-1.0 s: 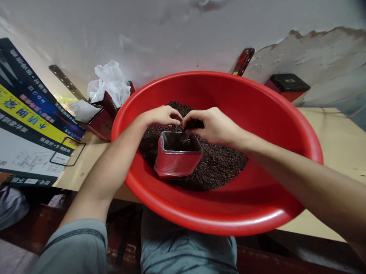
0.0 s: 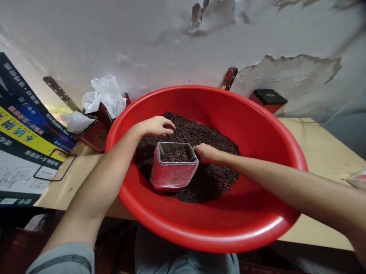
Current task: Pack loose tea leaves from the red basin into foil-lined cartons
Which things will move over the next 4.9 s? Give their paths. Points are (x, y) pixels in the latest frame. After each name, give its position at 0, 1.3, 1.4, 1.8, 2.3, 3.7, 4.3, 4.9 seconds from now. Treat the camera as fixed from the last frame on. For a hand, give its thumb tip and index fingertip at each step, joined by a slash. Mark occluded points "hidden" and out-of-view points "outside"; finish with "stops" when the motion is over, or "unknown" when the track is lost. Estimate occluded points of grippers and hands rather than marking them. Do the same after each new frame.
left hand: (172, 133)/(174, 130) (169, 133)/(171, 129) (169, 133)/(171, 130) (170, 134)/(172, 130) (167, 132)/(170, 131) (179, 134)/(173, 140) (179, 143)/(173, 146) (175, 145)/(171, 147)

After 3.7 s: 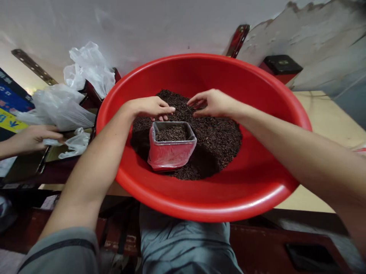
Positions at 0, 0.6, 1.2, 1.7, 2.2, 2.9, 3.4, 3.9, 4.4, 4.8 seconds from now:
red carton with plastic liner: (172, 145) (172, 145) (172, 145) (172, 145) (172, 145) (172, 145) (166, 153) (174, 153) (168, 153) (170, 152)
left hand: (175, 112)/(170, 120) (176, 123)/(170, 127) (171, 125)/(167, 128) (178, 122)/(167, 127) (175, 124)/(169, 126) (172, 126)/(168, 127) (175, 135)/(173, 138) (170, 155)/(167, 157) (166, 154)/(170, 163) (159, 150)/(165, 161)
right hand: (190, 123)/(184, 107) (198, 144)/(190, 132) (175, 124)/(164, 118) (204, 118)/(204, 102) (210, 136)/(203, 129) (179, 120)/(174, 113) (209, 103)/(203, 100) (203, 103)/(197, 98) (202, 109)/(198, 106) (203, 112)/(198, 108)

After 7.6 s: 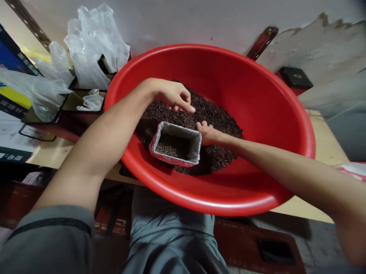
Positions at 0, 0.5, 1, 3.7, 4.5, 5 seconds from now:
red carton with plastic liner: (176, 145) (176, 145) (176, 145) (176, 145) (172, 144) (172, 137)
left hand: (191, 117)/(189, 116) (184, 123)/(187, 117) (171, 131)/(173, 129) (168, 111)/(167, 114) (159, 134)/(160, 130) (167, 114)/(179, 111)
right hand: (191, 145)/(194, 130) (196, 132)/(195, 123) (185, 142)/(174, 125) (173, 153)/(163, 152) (199, 111)/(213, 90) (208, 111)/(228, 92)

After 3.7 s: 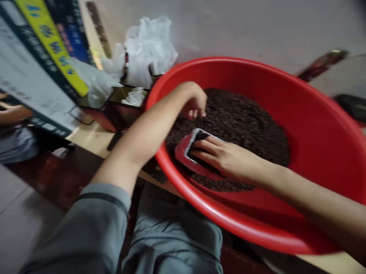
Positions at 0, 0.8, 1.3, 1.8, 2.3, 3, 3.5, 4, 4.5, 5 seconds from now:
red carton with plastic liner: (197, 153) (200, 150) (202, 144) (205, 151) (209, 151) (209, 151) (209, 151) (208, 146) (201, 146) (200, 145)
left hand: (202, 118)/(200, 120) (194, 138)/(192, 134) (204, 120)/(215, 120) (220, 133)/(226, 129) (223, 97)/(212, 104) (215, 99)/(206, 106) (214, 104)/(208, 104) (207, 183)/(213, 153) (204, 172)/(204, 157) (205, 173)/(207, 152)
right hand: (204, 160)/(192, 157) (234, 124)/(253, 104) (243, 126)/(269, 110) (242, 129)/(266, 116) (252, 131)/(262, 117) (266, 113)/(260, 110) (272, 111)/(239, 120) (254, 110)/(258, 105) (249, 117)/(258, 110) (247, 119)/(264, 112)

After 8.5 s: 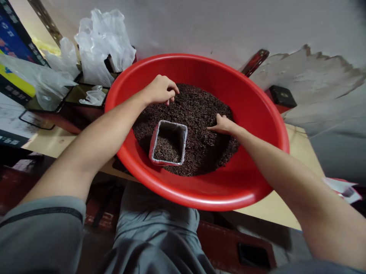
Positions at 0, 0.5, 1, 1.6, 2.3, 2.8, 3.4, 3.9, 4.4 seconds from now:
left hand: (173, 96)/(179, 96) (169, 95)/(176, 95) (169, 96)/(177, 95) (166, 99)/(175, 99) (168, 99)/(175, 99) (167, 100)/(174, 100) (172, 101)/(174, 100) (170, 103)/(172, 102) (170, 105)/(166, 110)

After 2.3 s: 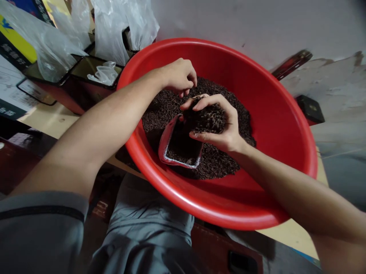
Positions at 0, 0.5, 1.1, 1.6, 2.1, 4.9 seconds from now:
left hand: (186, 90)/(194, 91) (186, 91)/(193, 92) (192, 93)/(193, 92) (189, 94)/(190, 94) (188, 97)/(181, 102) (183, 142)/(178, 133)
right hand: (190, 140)/(195, 114) (190, 134)/(189, 128) (203, 116)/(212, 104) (207, 121)/(207, 108) (229, 88)/(237, 78) (201, 123)/(217, 108)

